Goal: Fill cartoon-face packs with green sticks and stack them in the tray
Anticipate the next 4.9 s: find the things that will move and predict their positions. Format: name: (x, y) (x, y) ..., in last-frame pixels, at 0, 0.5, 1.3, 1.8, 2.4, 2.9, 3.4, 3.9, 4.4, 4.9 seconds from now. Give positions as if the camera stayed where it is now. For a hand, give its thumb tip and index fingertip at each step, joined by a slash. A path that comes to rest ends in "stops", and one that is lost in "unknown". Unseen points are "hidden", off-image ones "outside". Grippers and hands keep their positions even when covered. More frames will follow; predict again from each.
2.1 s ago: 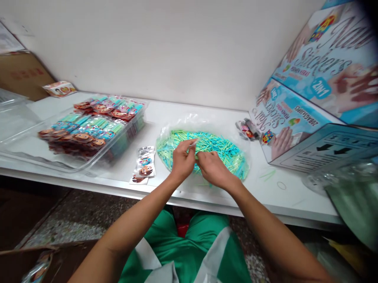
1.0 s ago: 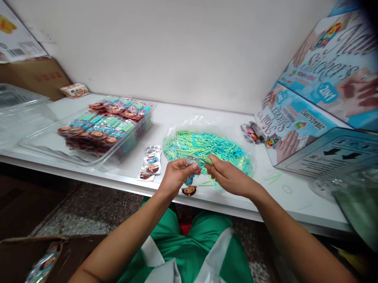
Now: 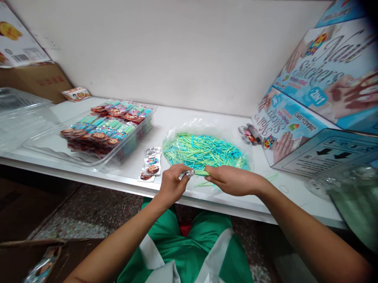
cartoon-face pack: (188, 173) (190, 174) (198, 182) (190, 201) (192, 199) stops
left hand: (190, 174)/(193, 171) (190, 177)/(194, 175) (198, 186)/(201, 181) (207, 183)/(206, 186) (200, 178)/(204, 180) stops
right hand: (206, 180)/(211, 182) (208, 181)/(212, 182) (213, 180)/(207, 182) (197, 166)/(196, 169) (203, 166)/(202, 174) (202, 168)/(199, 169) (204, 169)/(199, 167) (204, 171)/(199, 170) (203, 168)/(200, 171) (201, 169)/(199, 172)

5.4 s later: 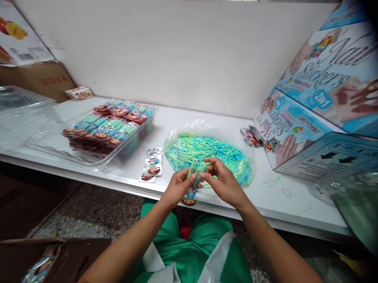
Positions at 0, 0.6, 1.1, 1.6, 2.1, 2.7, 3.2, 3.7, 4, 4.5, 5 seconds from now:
cartoon-face pack: (192, 188) (196, 185) (193, 173) (96, 119) (98, 127) (98, 127) (98, 127) (98, 127) (98, 127) (98, 127) hidden
bunch of green sticks: (197, 172) (195, 178) (190, 166) (100, 111) (101, 121) (101, 121) hidden hidden hidden hidden hidden
cartoon-face pack: (154, 162) (154, 162) (154, 162) (154, 162) (154, 162) (151, 163) (185, 200) (189, 190) (194, 179) (190, 183) (187, 194)
cartoon-face pack: hidden hidden hidden hidden hidden hidden hidden hidden (177, 187) (160, 162) (160, 162)
left hand: (198, 175)/(201, 175) (198, 185)/(199, 173) (187, 178)/(187, 175) (96, 120)/(84, 111) (139, 148)/(139, 148) (151, 155)/(145, 153) (191, 178)/(191, 181) (190, 174)/(192, 181) (183, 169)/(179, 178) (189, 160)/(188, 156) (197, 183)/(196, 187)
right hand: (203, 173)/(203, 161) (205, 172)/(195, 170) (203, 163)/(202, 150) (207, 162)/(204, 156) (202, 167)/(199, 164) (207, 173)/(203, 171) (188, 190)/(190, 196) (196, 180)/(198, 193) (201, 175)/(199, 185) (197, 176)/(195, 187) (213, 200)/(217, 203)

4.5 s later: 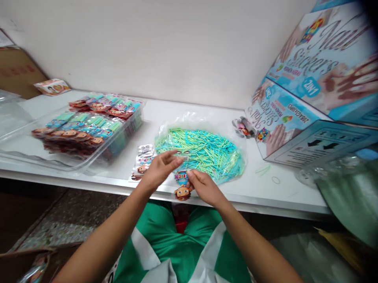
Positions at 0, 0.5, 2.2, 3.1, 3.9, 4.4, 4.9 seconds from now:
cartoon-face pack: (182, 180) (179, 192) (189, 195) (166, 184) (188, 155) (185, 177) (186, 194)
left hand: (179, 157)/(179, 152) (190, 180)/(189, 184) (193, 195)/(194, 201) (177, 173)/(180, 177) (183, 144)/(186, 144) (189, 160)/(190, 162) (189, 168)/(193, 168)
right hand: (190, 173)/(188, 184) (207, 194)/(211, 196) (205, 152)/(206, 152) (198, 175)/(195, 179) (204, 148)/(199, 155) (199, 163)/(202, 170) (198, 170)/(204, 174)

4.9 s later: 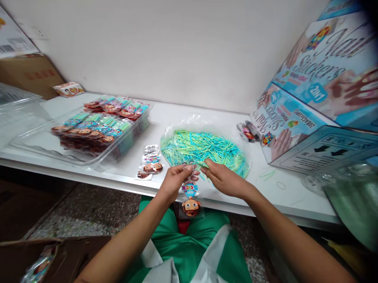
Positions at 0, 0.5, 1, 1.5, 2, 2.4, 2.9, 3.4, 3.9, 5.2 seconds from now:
cartoon-face pack: (190, 193) (190, 173) (188, 175) (193, 177) (184, 201) (186, 203) stops
bunch of green sticks: (203, 165) (203, 168) (200, 173) (201, 177) (197, 178) (191, 171) (192, 173) (195, 174) stops
left hand: (194, 167)/(197, 168) (197, 174)/(198, 175) (194, 175)/(196, 175) (192, 179)/(198, 177) (203, 183)/(202, 186) (198, 175)/(200, 178) (199, 177)/(201, 179) (201, 179)/(204, 180) (201, 179)/(203, 183) (200, 180)/(205, 181)
right hand: (203, 170)/(208, 174) (203, 174)/(208, 177) (202, 180)/(206, 180) (204, 183)/(206, 182) (200, 175)/(197, 174) (198, 165)/(195, 165) (203, 172)/(202, 174) stops

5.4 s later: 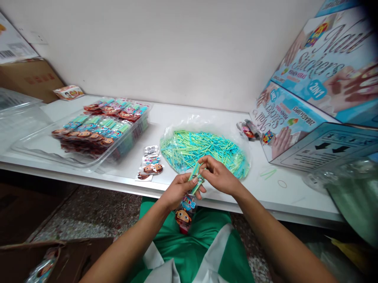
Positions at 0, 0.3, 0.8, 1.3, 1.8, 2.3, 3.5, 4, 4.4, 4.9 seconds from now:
cartoon-face pack: (187, 205) (187, 205) (186, 206) (187, 202) (187, 185) (190, 177) (63, 115) (65, 127) stops
bunch of green sticks: (196, 176) (195, 177) (195, 177) (197, 174) (191, 167) (187, 170) (66, 103) (73, 120) stops
single blue-green stick: hidden hidden hidden hidden (211, 168) (213, 166) (215, 158) (212, 158) (217, 159) (212, 163)
left hand: (199, 179)/(205, 180) (198, 179)/(203, 180) (198, 180)/(203, 183) (199, 180)/(202, 183) (192, 171)/(197, 169) (194, 178)/(193, 160) (70, 109)/(58, 101) (64, 125)/(54, 129) (69, 115)/(62, 116) (151, 153)/(142, 151)
right hand: (201, 171)/(198, 166) (199, 170)/(197, 172) (199, 170)/(196, 168) (203, 158)/(201, 161) (201, 168)/(201, 171) (202, 164)/(201, 167) (205, 161)/(205, 161) (203, 162)/(205, 162) (208, 162)/(207, 161) (206, 166)/(205, 171)

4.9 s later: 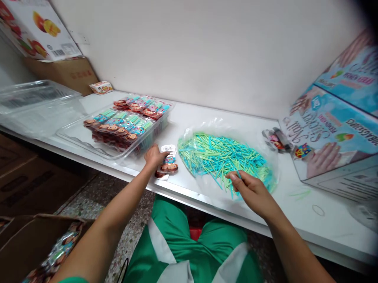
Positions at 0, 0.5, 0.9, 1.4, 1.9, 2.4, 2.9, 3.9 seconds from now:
cartoon-face pack: (169, 160) (171, 156) (207, 195) (207, 195) (209, 183) (218, 194) (226, 192) (206, 164)
single blue-green stick: (239, 175) (241, 176) (219, 185) hidden hidden hidden hidden hidden
bunch of green sticks: hidden hidden hidden hidden (218, 155) (232, 155) (237, 156) (232, 158)
left hand: (170, 152)/(161, 149) (171, 148)/(170, 151) (207, 172)/(208, 173) (223, 182)/(221, 186) (216, 183)/(214, 189) (231, 178)/(230, 181) (232, 174)/(233, 176) (208, 146)/(207, 148)
right hand: (231, 176)/(228, 181) (234, 177)/(238, 186) (212, 188)/(213, 195) (211, 158)/(211, 152) (217, 154)/(218, 155) (230, 149)/(228, 151) (246, 148)/(234, 152) (228, 161)/(232, 167)

